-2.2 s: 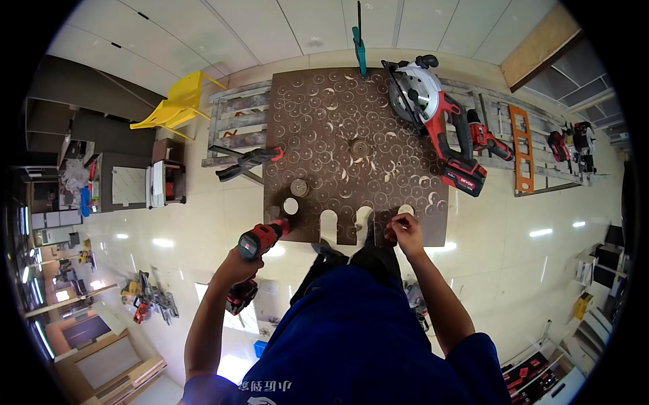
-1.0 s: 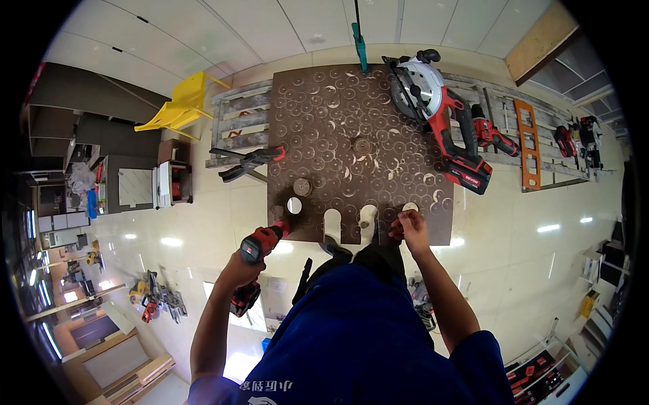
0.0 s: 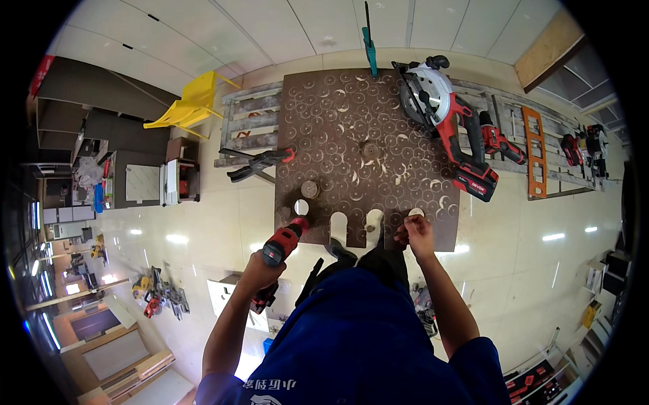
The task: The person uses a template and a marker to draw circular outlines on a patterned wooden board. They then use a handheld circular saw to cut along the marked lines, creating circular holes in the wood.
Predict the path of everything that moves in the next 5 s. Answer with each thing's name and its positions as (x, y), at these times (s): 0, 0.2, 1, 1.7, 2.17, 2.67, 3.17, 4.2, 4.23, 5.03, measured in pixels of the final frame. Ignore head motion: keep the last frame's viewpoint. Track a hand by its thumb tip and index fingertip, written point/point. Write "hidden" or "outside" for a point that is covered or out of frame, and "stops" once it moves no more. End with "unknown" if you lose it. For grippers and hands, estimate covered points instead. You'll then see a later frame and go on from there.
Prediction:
red cordless drill with hole saw: (280, 248) (279, 252) (292, 247) (270, 233) (232, 277) (229, 281) (278, 154) (301, 127) stops
round wooden cutout disc: (309, 189) (309, 189) (309, 189) (309, 189) (311, 189) (354, 161) (411, 173) (413, 189) stops
left hand: (281, 264)/(277, 257) (275, 269)/(272, 264) (292, 264)/(290, 259) (273, 250)/(271, 242) (259, 284)/(256, 271) (261, 289)/(257, 275) (306, 155)/(302, 147) (304, 131)/(307, 136) (304, 131)/(306, 135) (292, 224)/(280, 211)
right hand: (407, 219)/(405, 221) (406, 219)/(405, 221) (406, 219)/(405, 221) (406, 219)/(405, 220) (326, 205)/(322, 183) (346, 167)/(353, 150) (410, 196)/(411, 175) (517, 143)/(520, 138) (515, 141)/(519, 136) (522, 140)/(524, 137)

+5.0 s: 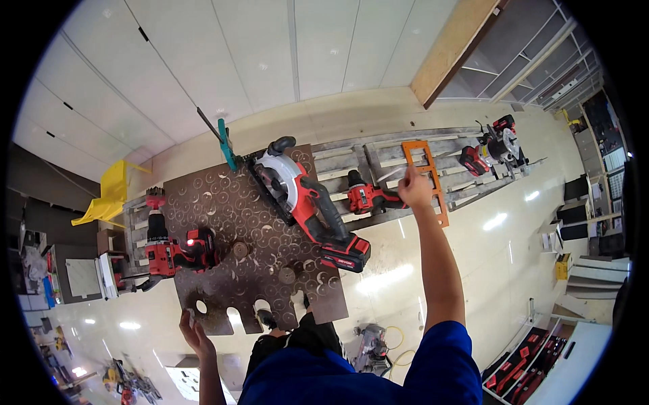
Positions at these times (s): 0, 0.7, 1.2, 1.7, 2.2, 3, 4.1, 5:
compact red cordless drill: (365, 198) (365, 198) (361, 198) (364, 195) (431, 256) (148, 374) (168, 351) (414, 212)
white marker pen: (391, 174) (374, 159) (385, 189) hidden hidden (202, 376) (243, 326) (427, 278)
left hand: (196, 323)/(185, 312) (205, 339)/(196, 328) (213, 339)/(205, 328) (217, 349)/(207, 340) (263, 356)/(257, 338) (173, 373)/(162, 358) (182, 361)/(182, 350) (402, 239)/(400, 201)
right hand: (405, 180)/(408, 176) (379, 164)/(377, 158) (380, 200)/(382, 184) (385, 206)/(382, 182) (425, 259)/(436, 240) (194, 372)/(192, 369) (233, 327)/(230, 323) (433, 273)/(431, 265)

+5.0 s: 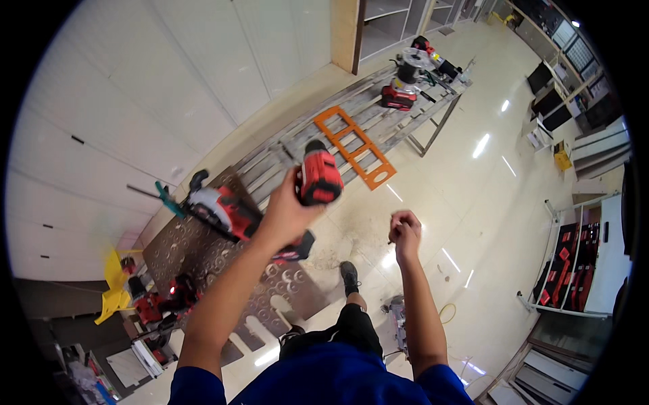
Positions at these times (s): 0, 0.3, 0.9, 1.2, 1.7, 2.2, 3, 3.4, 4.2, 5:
compact red cordless drill: (318, 177) (318, 151) (315, 151) (306, 159) stops
orange template with cutouts: (354, 147) (356, 146) (386, 138) (350, 196) (218, 386) (216, 362) (211, 362) (205, 362) (211, 363) (212, 363)
white marker pen: (396, 233) (390, 184) (355, 246) (325, 295) (273, 368) (265, 359) (229, 368) (228, 369) (245, 349) (227, 344)
left hand: (327, 207)/(309, 174) (320, 168)/(306, 146) (326, 167)/(315, 147) (341, 196)/(366, 193) (220, 381)/(229, 383) (212, 360)/(221, 365) (208, 358)/(219, 361) (209, 350)/(214, 352) stops
right hand: (399, 225)/(393, 218) (385, 176)/(384, 187) (418, 166)/(414, 169) (429, 233)/(430, 229) (268, 376)/(275, 378) (253, 336)/(257, 358) (216, 358)/(223, 363) (215, 361)/(222, 363) (234, 345)/(241, 350) (224, 348)/(224, 346)

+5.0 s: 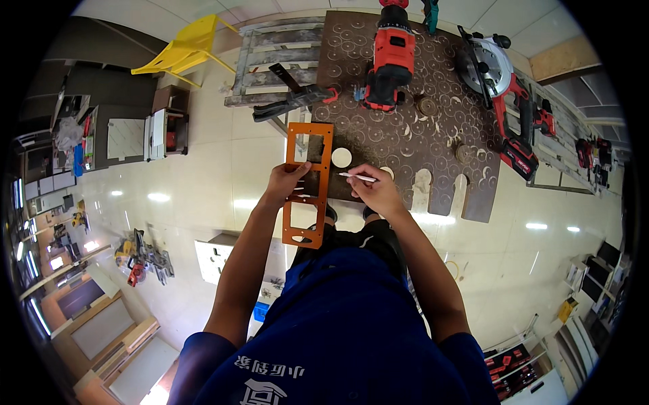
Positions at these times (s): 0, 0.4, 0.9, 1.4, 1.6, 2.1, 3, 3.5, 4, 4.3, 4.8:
orange template with cutouts: (307, 184) (308, 184) (308, 183) (309, 184) (308, 183) (300, 185) (322, 192) (333, 196) (333, 200) (341, 188) (340, 187)
white marker pen: (359, 177) (354, 168) (356, 164) (350, 164) (360, 163) (413, 195) (440, 200) (463, 198) (470, 196) (471, 193) (475, 195)
left hand: (310, 163)/(306, 172) (310, 163)/(307, 172) (311, 163)/(307, 171) (311, 163)/(308, 172) (310, 163)/(307, 171) (302, 166)/(298, 176) (314, 173)/(310, 185) (321, 177)/(320, 188) (321, 178)/(321, 187) (326, 167)/(326, 178) (326, 165)/(326, 175)
right hand: (350, 178)/(349, 175) (346, 170)/(344, 166) (346, 164)/(349, 171) (348, 163)/(342, 158) (353, 159)/(350, 163) (402, 178)/(395, 179) (429, 187)/(423, 187) (463, 192)/(455, 192) (468, 190)/(462, 192) (472, 188)/(466, 190) (476, 189)/(470, 190)

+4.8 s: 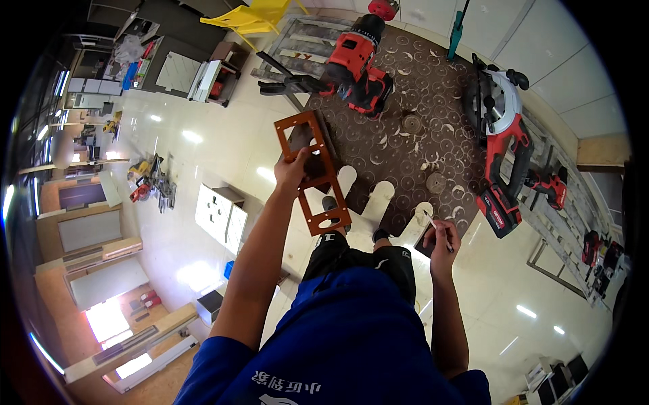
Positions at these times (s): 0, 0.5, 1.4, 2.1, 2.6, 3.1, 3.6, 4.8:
orange template with cutouts: (313, 173) (325, 162) (286, 178) (289, 168) stops
white marker pen: (437, 230) (432, 227) (414, 230) (328, 215) (322, 188) (319, 163) (320, 161) (319, 170)
left hand: (307, 149)/(306, 159) (320, 139)/(316, 149) (285, 156)/(286, 165) (294, 150)/(291, 157) (288, 149)/(286, 157) stops
right hand: (440, 224)/(434, 223) (432, 221)/(427, 219) (413, 224)/(409, 220) (327, 213)/(327, 205) (316, 187)/(317, 178) (314, 161)/(315, 157) (316, 159)/(315, 156) (313, 168)/(312, 167)

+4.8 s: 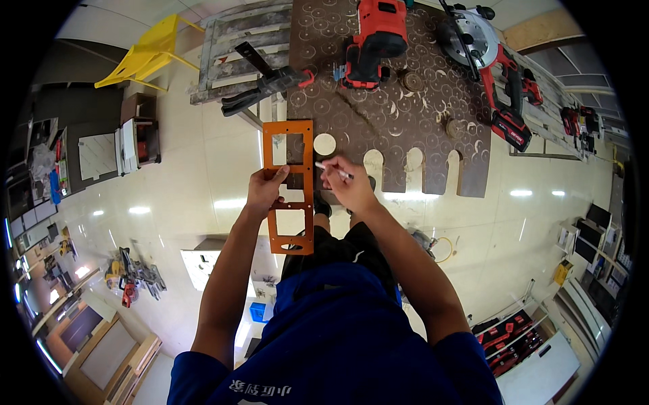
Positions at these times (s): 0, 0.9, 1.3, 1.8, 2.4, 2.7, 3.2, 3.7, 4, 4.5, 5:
white marker pen: (334, 170) (331, 163) (329, 201) (332, 196) (333, 191) (334, 166) (332, 162) (333, 182) (334, 191) (333, 190) (332, 171)
right hand: (327, 171)/(323, 170) (325, 166)/(321, 166) (323, 200)/(321, 198) (327, 196)/(324, 196) (328, 191)/(324, 191) (328, 164)/(323, 162) (326, 160)/(321, 158) (326, 181)/(323, 179) (327, 189)/(324, 188) (326, 189)/(324, 188) (324, 172)/(322, 170)

